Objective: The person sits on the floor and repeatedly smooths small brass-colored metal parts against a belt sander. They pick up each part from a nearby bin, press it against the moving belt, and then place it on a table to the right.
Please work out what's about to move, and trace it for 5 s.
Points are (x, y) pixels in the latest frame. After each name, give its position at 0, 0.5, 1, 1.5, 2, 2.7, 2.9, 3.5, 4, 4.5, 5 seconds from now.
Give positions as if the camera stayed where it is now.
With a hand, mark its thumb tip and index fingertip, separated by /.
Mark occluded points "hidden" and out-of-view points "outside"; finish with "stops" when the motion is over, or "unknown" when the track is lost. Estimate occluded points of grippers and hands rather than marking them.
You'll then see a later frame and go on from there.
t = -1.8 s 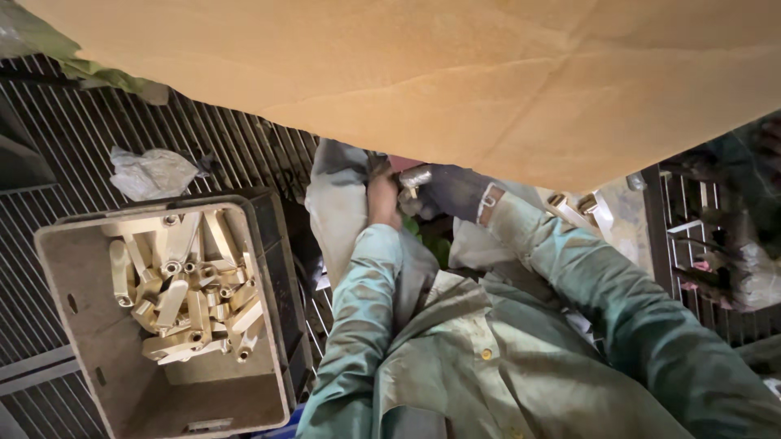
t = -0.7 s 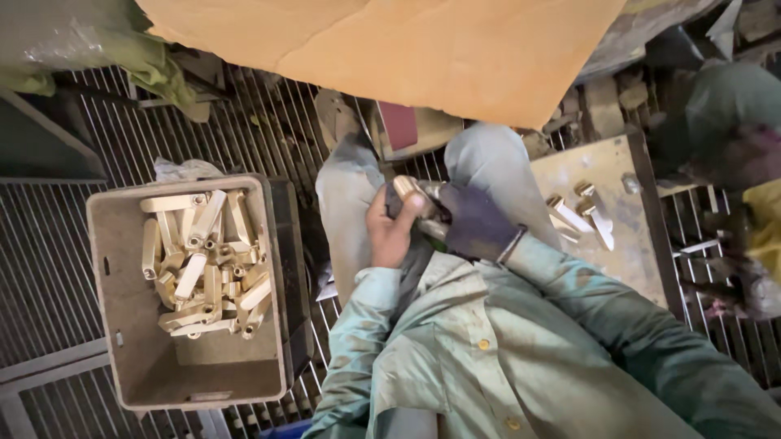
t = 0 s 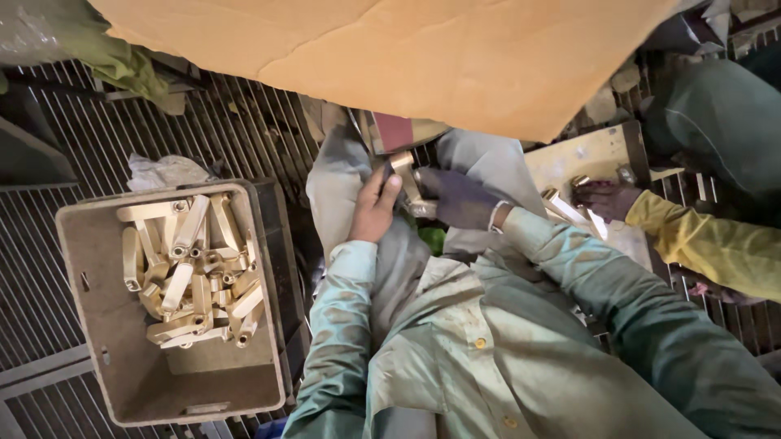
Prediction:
brass lever handle: (409, 180) (406, 174) (405, 170) (405, 176) (426, 204) (428, 212) (425, 211) (440, 200) (434, 186) (427, 171) (424, 151)
small dark pad: hidden hidden hidden hidden hidden (333, 233) (343, 221) (402, 188) (404, 187) (406, 179) (409, 178)
left hand: (398, 178)/(398, 160) (393, 170)/(403, 171) (388, 157)/(397, 151) (387, 169)/(396, 163) (331, 217)/(323, 203) (348, 244)/(332, 217) (355, 219)/(345, 202) (399, 192)/(414, 179) (394, 177)/(407, 165) (389, 163)/(400, 157) (391, 166)/(397, 159)
right hand: (411, 210)/(412, 193) (412, 197)/(412, 205) (410, 168)/(401, 174) (411, 206)/(407, 197) (438, 230)/(441, 219) (446, 236)/(446, 200) (446, 235)/(445, 201) (453, 223)/(461, 184) (458, 203)/(444, 176) (438, 182)/(434, 154) (442, 158)/(441, 135)

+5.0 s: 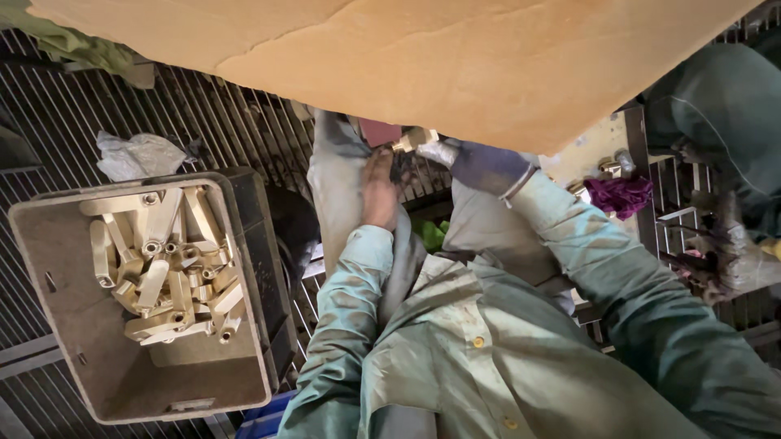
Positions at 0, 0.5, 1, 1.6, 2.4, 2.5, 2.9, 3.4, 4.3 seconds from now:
brass lever handle: (417, 138) (414, 160) (417, 153) (403, 141) (407, 147) (407, 145) (424, 155) (451, 202) (572, 160)
small dark pad: (400, 166) (395, 167) (398, 164) (398, 163) (402, 168) (402, 169) (392, 201) (399, 216) (360, 209)
left hand: (381, 153)/(388, 145) (379, 152)/(391, 149) (380, 150)/(386, 141) (394, 161)/(390, 146) (388, 155)/(401, 156) (387, 155)/(400, 156) (375, 185)/(391, 186) (390, 217)/(402, 197) (373, 212)/(364, 185)
right hand: (437, 147)/(436, 123) (427, 181)/(425, 155) (428, 177)/(428, 147) (416, 111)/(422, 96) (417, 75)/(425, 59) (412, 83)/(420, 67) (429, 168)/(432, 148) (471, 230)/(481, 201) (621, 183)/(586, 165)

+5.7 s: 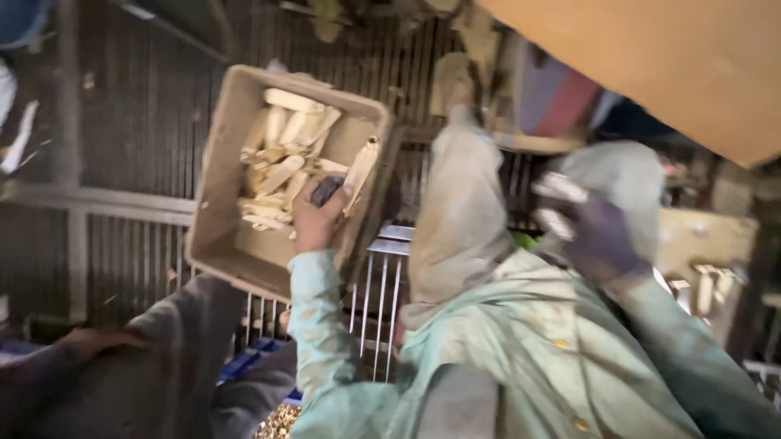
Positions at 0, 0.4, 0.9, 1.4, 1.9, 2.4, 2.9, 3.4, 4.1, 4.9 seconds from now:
brass lever handle: (359, 173) (503, 227) (534, 206) (541, 185) (540, 174) (537, 171) (538, 170) (542, 210) (539, 182) (534, 169)
small dark pad: (326, 190) (459, 221) (503, 196) (513, 187) (516, 181) (516, 182) (517, 183) (518, 185) (510, 182) hidden
left hand: (349, 193)/(344, 184) (470, 193)/(486, 206) (511, 177)/(522, 174) (518, 163)/(527, 169) (514, 158)/(522, 162) (505, 156)/(511, 162) (508, 155)/(517, 162) (519, 171)/(534, 169) (512, 159)/(527, 164) (502, 154)/(508, 162)
right hand: (547, 213)/(544, 191) (525, 247)/(530, 210) (547, 238)/(554, 209) (546, 207)/(562, 189) (546, 183)/(565, 174) (538, 170)/(559, 160) (541, 170)/(558, 166) (554, 254)/(575, 219) (544, 209)/(570, 190) (538, 168)/(564, 159)

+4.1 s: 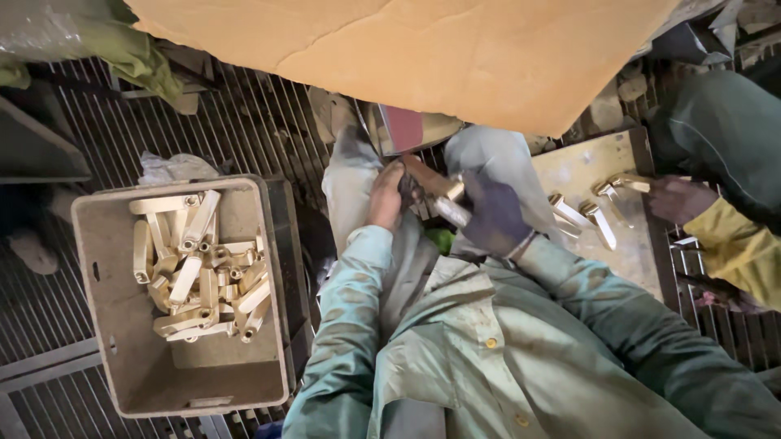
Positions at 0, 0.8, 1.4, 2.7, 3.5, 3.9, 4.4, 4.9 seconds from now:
brass lever handle: (430, 178) (424, 162) (411, 166) (433, 228) (437, 217) (433, 209) (419, 176) (415, 173)
small dark pad: (406, 187) hidden hidden (400, 215) (399, 203) (405, 185) hidden hidden
left hand: (398, 165)/(414, 165) (394, 158)/(403, 164) (384, 161)/(397, 162) (392, 208)/(403, 192) (404, 200)/(414, 194) (392, 174)/(412, 162) (400, 158)/(411, 156) (394, 156)/(401, 152)
right hand: (440, 207)/(455, 180) (420, 169)/(441, 149) (408, 169)/(421, 169) (459, 260)/(465, 221) (457, 248)/(450, 207) (466, 214)/(434, 208) (432, 202)/(414, 185) (428, 156)/(415, 159)

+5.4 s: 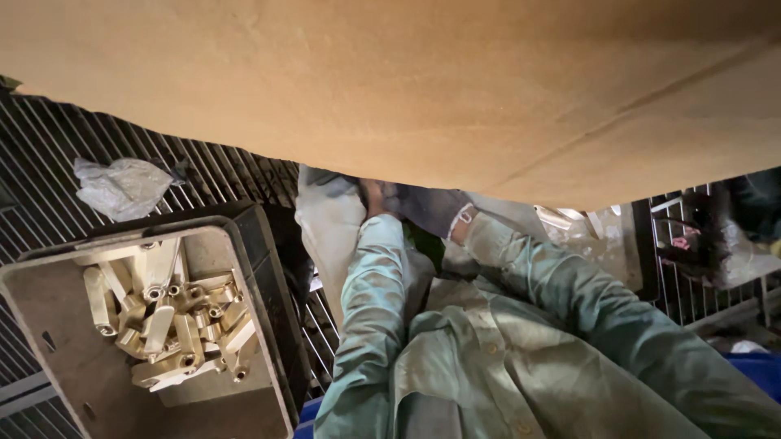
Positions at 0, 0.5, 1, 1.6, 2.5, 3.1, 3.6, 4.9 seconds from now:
brass lever handle: (400, 179) (399, 175) (411, 230) (431, 268) (486, 221) (503, 237) (484, 221) (475, 224)
small dark pad: hidden hidden hidden (392, 250) hidden hidden outside (379, 251)
large tan cardboard cover: (421, 95) (421, 95) (421, 95) (421, 95) outside (191, 208) outside outside
left hand: (377, 156)/(388, 151) (389, 154)/(382, 141) (369, 200)/(384, 187) (375, 247)/(397, 218) outside unknown
right hand: (390, 203)/(394, 187) (393, 206)/(389, 192) (441, 248)/(412, 246) (456, 274)/(425, 267) (498, 234)/(473, 225) (501, 272)/(491, 234) (476, 257)/(474, 222) (471, 264)/(465, 235)

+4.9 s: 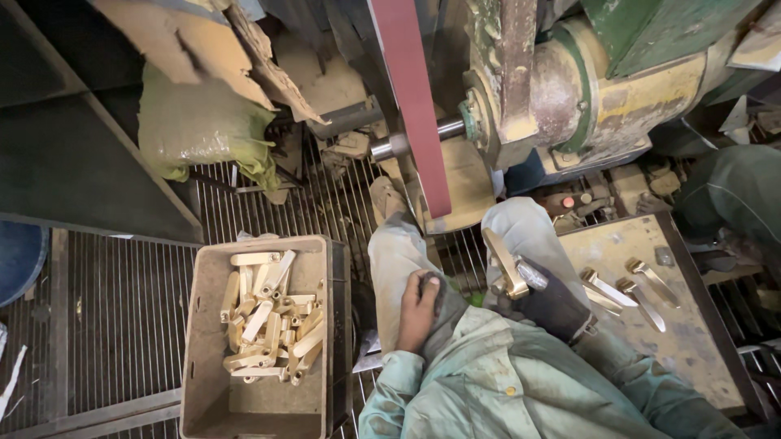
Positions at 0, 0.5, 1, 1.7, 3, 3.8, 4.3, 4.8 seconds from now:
brass lever handle: (504, 262) (502, 262) (495, 269) (466, 273) (453, 247) (451, 245) (461, 272) (475, 273)
small dark pad: (427, 287) (429, 287) (433, 278) (444, 256) hidden hidden hidden (440, 299)
left hand: (436, 280)/(437, 277) (431, 277)/(438, 278) (432, 273)/(437, 266) (438, 248)/(449, 239) (434, 238)/(442, 231) (431, 225)/(442, 221) (437, 252)/(445, 240) (428, 281)/(447, 281)
right hand: (502, 297)/(496, 272) (503, 299)/(497, 279) (497, 300)/(491, 282) (486, 281)/(467, 273) (446, 264)/(446, 257) (446, 259)/(452, 254) (471, 300)/(455, 271) (467, 294)/(459, 270)

